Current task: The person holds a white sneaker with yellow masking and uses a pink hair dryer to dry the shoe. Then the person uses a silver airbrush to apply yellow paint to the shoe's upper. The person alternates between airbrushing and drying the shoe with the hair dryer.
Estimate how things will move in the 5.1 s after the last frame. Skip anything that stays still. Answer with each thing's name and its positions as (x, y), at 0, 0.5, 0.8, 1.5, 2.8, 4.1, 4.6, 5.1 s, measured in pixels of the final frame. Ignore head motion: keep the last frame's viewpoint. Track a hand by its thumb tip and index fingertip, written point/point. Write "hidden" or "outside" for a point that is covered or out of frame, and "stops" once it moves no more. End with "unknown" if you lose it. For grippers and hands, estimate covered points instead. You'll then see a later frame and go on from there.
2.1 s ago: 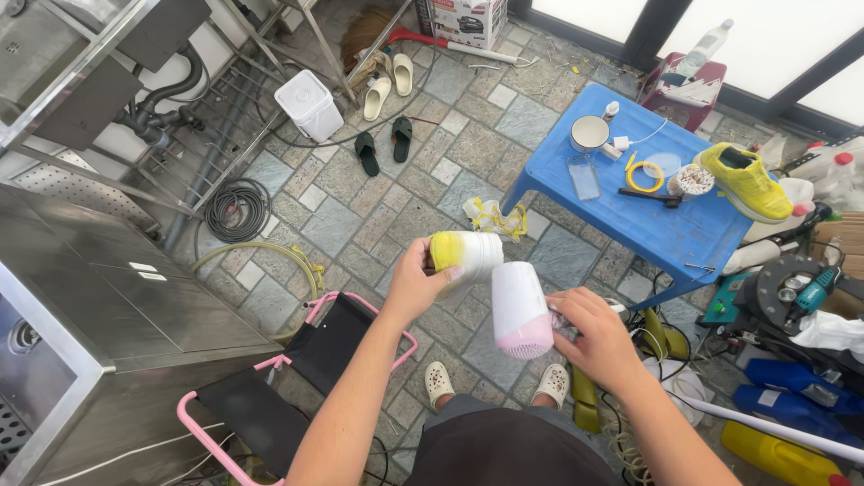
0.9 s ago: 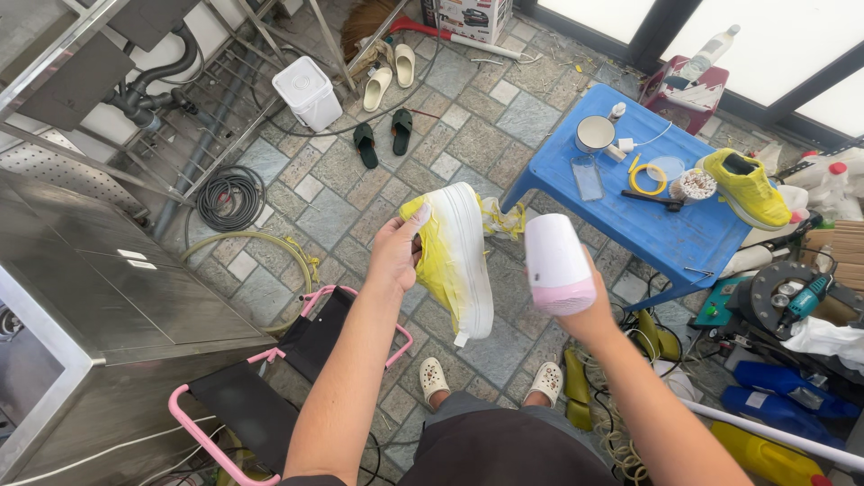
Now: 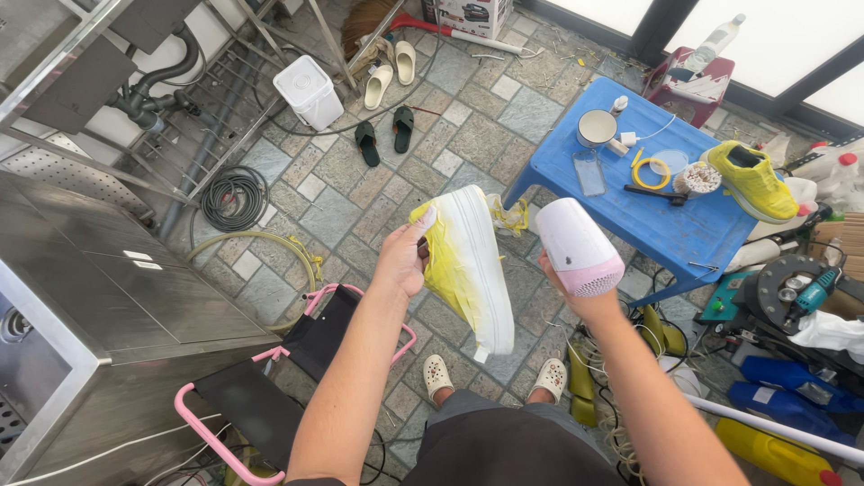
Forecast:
white sneaker with yellow masking tape: (467, 270) (460, 260) (456, 258) (454, 258) (455, 259) (457, 250) (457, 223) (461, 233)
pink and white hair dryer: (578, 248) (535, 302) (532, 327) (520, 315) (513, 300) (503, 325) (518, 331) (537, 321)
left hand: (427, 211)/(434, 217) (427, 204)/(429, 210) (428, 204)/(430, 211) (427, 204)/(428, 210) (434, 205)/(438, 208) (449, 216)/(452, 219) (445, 213)/(439, 201) (460, 243)/(436, 199)
right hand: (540, 262)/(543, 251) (545, 310)/(549, 288) (546, 341)/(540, 317) (536, 329)/(533, 303) (533, 315)/(527, 292) (523, 348)/(513, 320) (541, 350)/(530, 320) (552, 343)/(550, 315)

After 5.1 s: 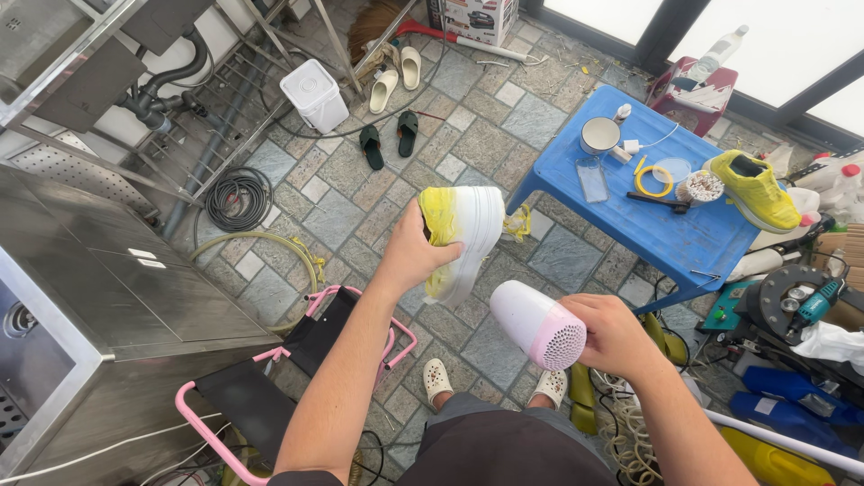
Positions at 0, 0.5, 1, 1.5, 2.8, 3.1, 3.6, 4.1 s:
white sneaker with yellow masking tape: (463, 236) (467, 245) (471, 249) (476, 249) (469, 252) (467, 253) (467, 256) (460, 259)
pink and white hair dryer: (539, 325) (551, 324) (557, 317) (557, 296) (540, 300) (522, 327) (543, 285) (530, 294)
left hand: (462, 246)/(438, 202) (467, 241)/(441, 201) (467, 242)/(450, 204) (483, 249)/(464, 207) (448, 211)/(466, 211) (447, 214)/(463, 213) (443, 212)/(470, 222) (427, 195)/(463, 205)
right hand: (554, 348)/(551, 319) (564, 346)/(563, 315) (569, 340)/(568, 308) (571, 317)/(571, 288) (563, 323)/(560, 295) (551, 348)/(533, 314) (562, 314)/(554, 282) (553, 316)/(551, 290)

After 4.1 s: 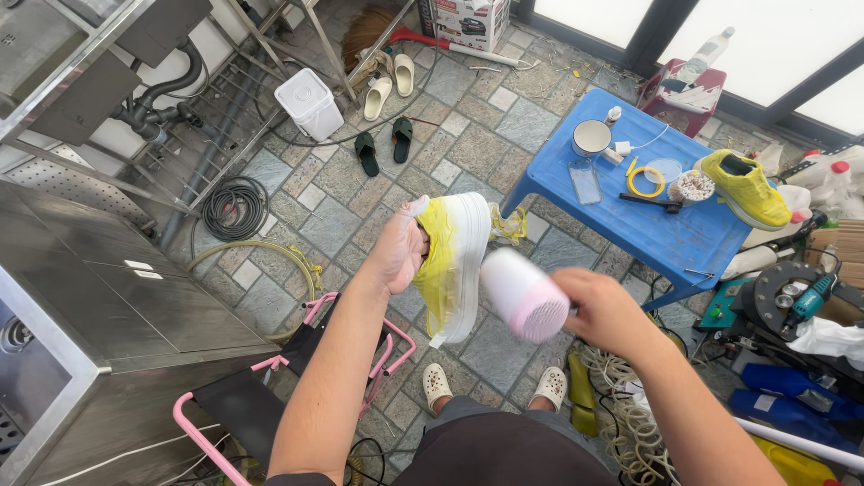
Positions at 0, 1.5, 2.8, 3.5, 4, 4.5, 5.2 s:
white sneaker with yellow masking tape: (454, 262) (472, 278) (473, 253) (471, 247) (466, 265) (462, 266) (453, 314)
pink and white hair dryer: (524, 296) (576, 258) (536, 304) (532, 381) (558, 298) (547, 336) (558, 312)
left hand: (419, 199)/(456, 209) (425, 207)/(470, 214) (448, 224)/(466, 217) (424, 206)/(458, 201) (423, 217)/(461, 219) (432, 259)/(456, 247) (435, 271)/(433, 310)
right hand: (547, 317)/(544, 291) (511, 292)/(529, 272) (551, 334)/(549, 305) (564, 388)/(541, 359) (575, 321)/(574, 286) (579, 347)/(563, 318) (565, 349)/(557, 344)

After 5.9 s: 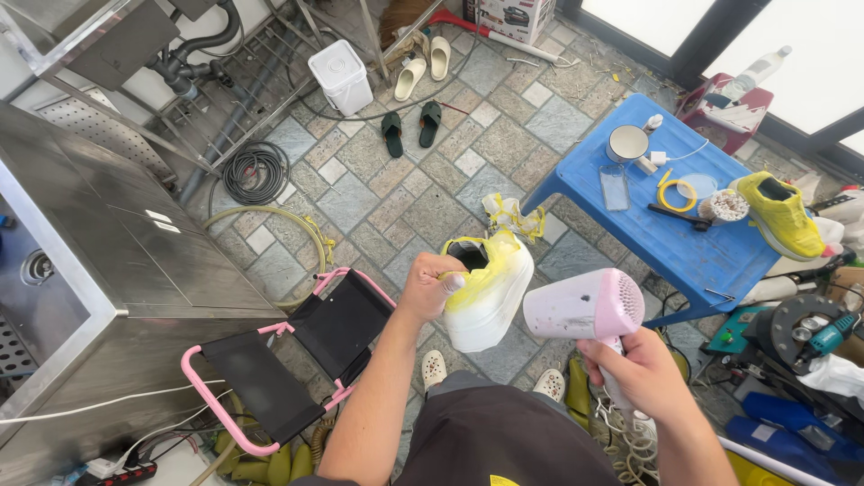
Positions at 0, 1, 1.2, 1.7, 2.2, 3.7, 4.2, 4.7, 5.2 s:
white sneaker with yellow masking tape: (486, 289) (483, 289) (482, 290) (482, 281) (483, 273) (515, 268) (518, 266) (513, 264) (490, 263)
pink and white hair dryer: (586, 306) (597, 341) (597, 326) (581, 307) (590, 272) (607, 298) (598, 308) (562, 352) (621, 300)
left hand: (462, 280)/(462, 283) (406, 309)/(409, 298) (403, 311)/(409, 302) (416, 307)/(423, 292) (463, 276)/(454, 271) (487, 331)/(474, 304) (483, 336)/(470, 308) (482, 334)/(477, 308) (440, 306)/(440, 278)
right hand: (586, 346)/(576, 343) (577, 370)/(573, 326) (578, 357)/(569, 329) (572, 340)/(564, 319) (583, 300)/(581, 296) (603, 332)/(608, 313) (607, 346)/(605, 323) (593, 376)/(583, 346) (608, 332)/(611, 306)

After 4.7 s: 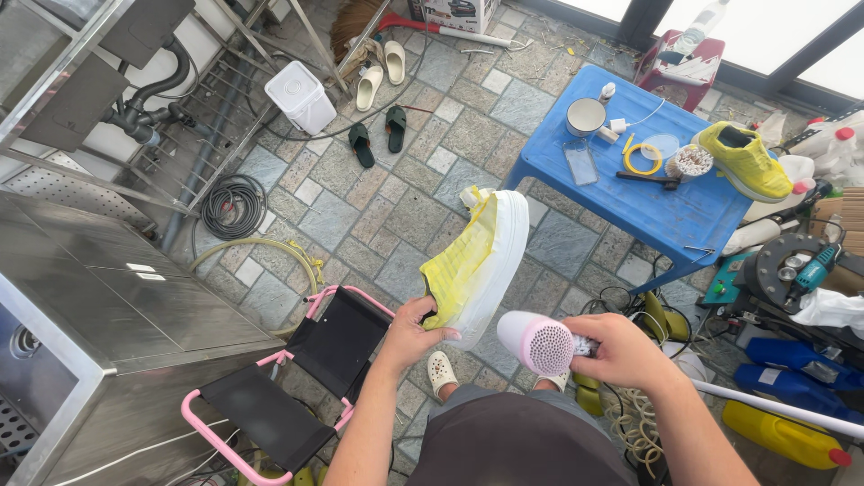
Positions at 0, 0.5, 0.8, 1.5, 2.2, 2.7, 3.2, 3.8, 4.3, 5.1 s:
white sneaker with yellow masking tape: (478, 265) (457, 267) (408, 233) (431, 227) (447, 226) (450, 229) (454, 224) (461, 233) (461, 238) (454, 273)
pink and white hair dryer: (537, 343) (588, 282) (565, 272) (493, 293) (504, 276) (579, 238) (469, 314) (521, 275) (525, 247) (580, 250)
left hand: (459, 339)/(451, 314) (414, 319)/(411, 291) (375, 270)/(381, 236) (390, 267)/(389, 231) (405, 265)/(402, 234) (409, 265)/(407, 245) (417, 263)/(416, 242) (423, 274)/(421, 255) (436, 273)/(430, 258) (418, 328)/(405, 313)
right hand: (570, 362)/(556, 334) (581, 315)/(581, 288) (543, 302)/(542, 294) (496, 328)/(487, 320) (501, 315)/(500, 307) (560, 272)/(569, 266) (486, 352)/(479, 342) (529, 313)/(527, 291) (539, 285)/(546, 257) (594, 292)/(587, 284)

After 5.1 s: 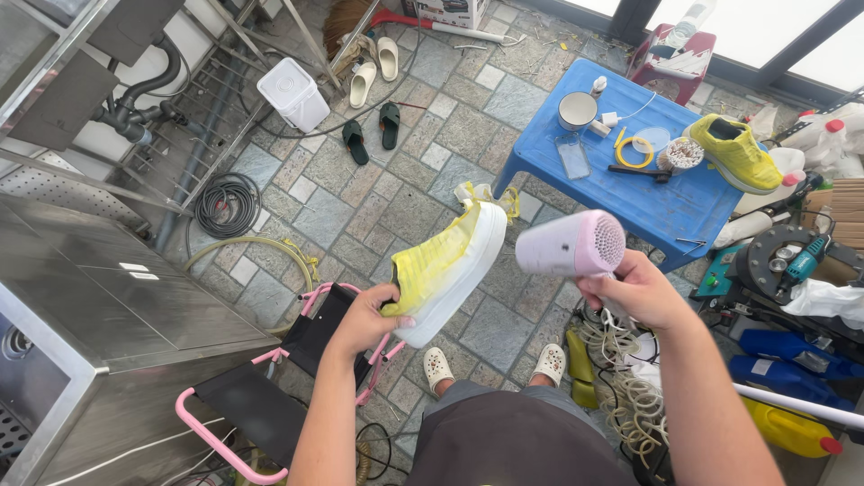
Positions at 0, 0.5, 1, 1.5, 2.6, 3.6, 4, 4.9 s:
white sneaker with yellow masking tape: (448, 270) (456, 291) (449, 282) (424, 270) (566, 189) (579, 189) (532, 172) (529, 116)
pink and white hair dryer: (572, 246) (600, 247) (590, 232) (604, 248) (750, 242) (716, 169) stops
left hand: (413, 326)/(400, 310) (415, 356)/(407, 344) (413, 347)/(407, 337) (397, 333)/(395, 310) (530, 245)/(515, 227) (521, 208)/(525, 200) (504, 188)/(496, 143) (480, 58)/(505, 82)
right hand: (587, 288)/(579, 279) (617, 283)/(604, 270) (601, 264)/(600, 232) (608, 287)/(622, 269) (709, 248)/(732, 242) (640, 189)/(612, 185) (591, 192)/(570, 184) (582, 151)/(577, 128)

